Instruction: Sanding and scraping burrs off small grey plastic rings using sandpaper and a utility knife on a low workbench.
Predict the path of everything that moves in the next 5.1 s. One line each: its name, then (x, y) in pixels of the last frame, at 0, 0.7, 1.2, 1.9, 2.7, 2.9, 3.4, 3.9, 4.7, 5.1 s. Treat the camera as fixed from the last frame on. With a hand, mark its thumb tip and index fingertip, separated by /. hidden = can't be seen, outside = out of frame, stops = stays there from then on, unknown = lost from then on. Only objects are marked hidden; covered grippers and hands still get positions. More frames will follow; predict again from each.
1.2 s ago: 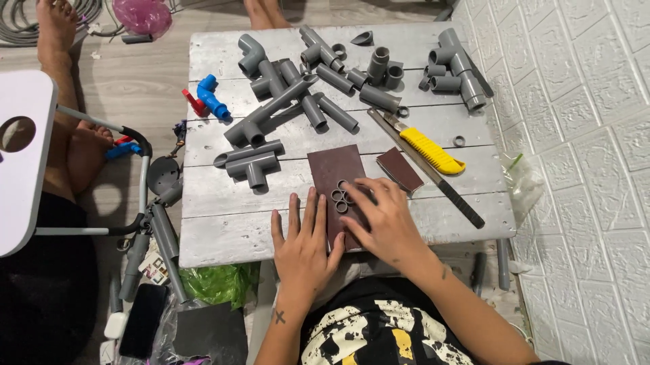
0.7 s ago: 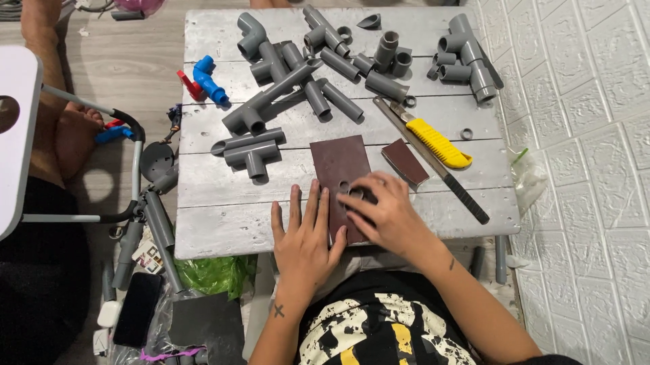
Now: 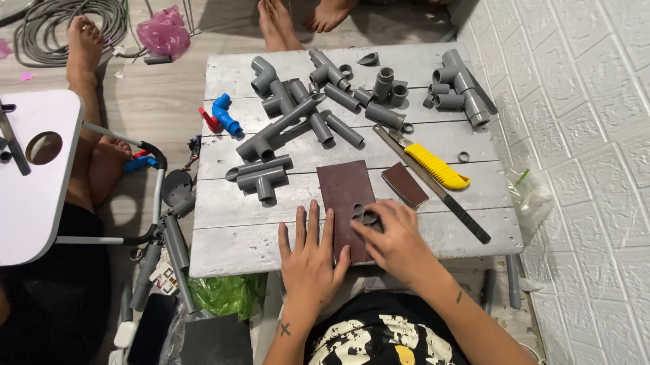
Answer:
cluster of joined grey plastic rings: (365, 215) (361, 196) (365, 203) (346, 183) (341, 189) (351, 190) (357, 202) (347, 209) (369, 265) (367, 265)
left hand: (346, 248)/(328, 209) (346, 247)/(327, 210) (346, 247)/(327, 209) (346, 244)/(331, 209) (346, 243)/(331, 210) (347, 242)/(331, 209) (347, 242)/(331, 209) (345, 246)/(325, 208) (365, 295)/(355, 240) (371, 290)/(358, 241)
right hand: (367, 241)/(352, 221) (361, 222)/(349, 203) (365, 227)/(353, 209) (348, 203)/(336, 187) (340, 205)/(330, 184) (351, 201)/(347, 171) (355, 215)/(349, 191) (353, 230)/(344, 193) (399, 266)/(357, 241) (397, 267)/(353, 236)

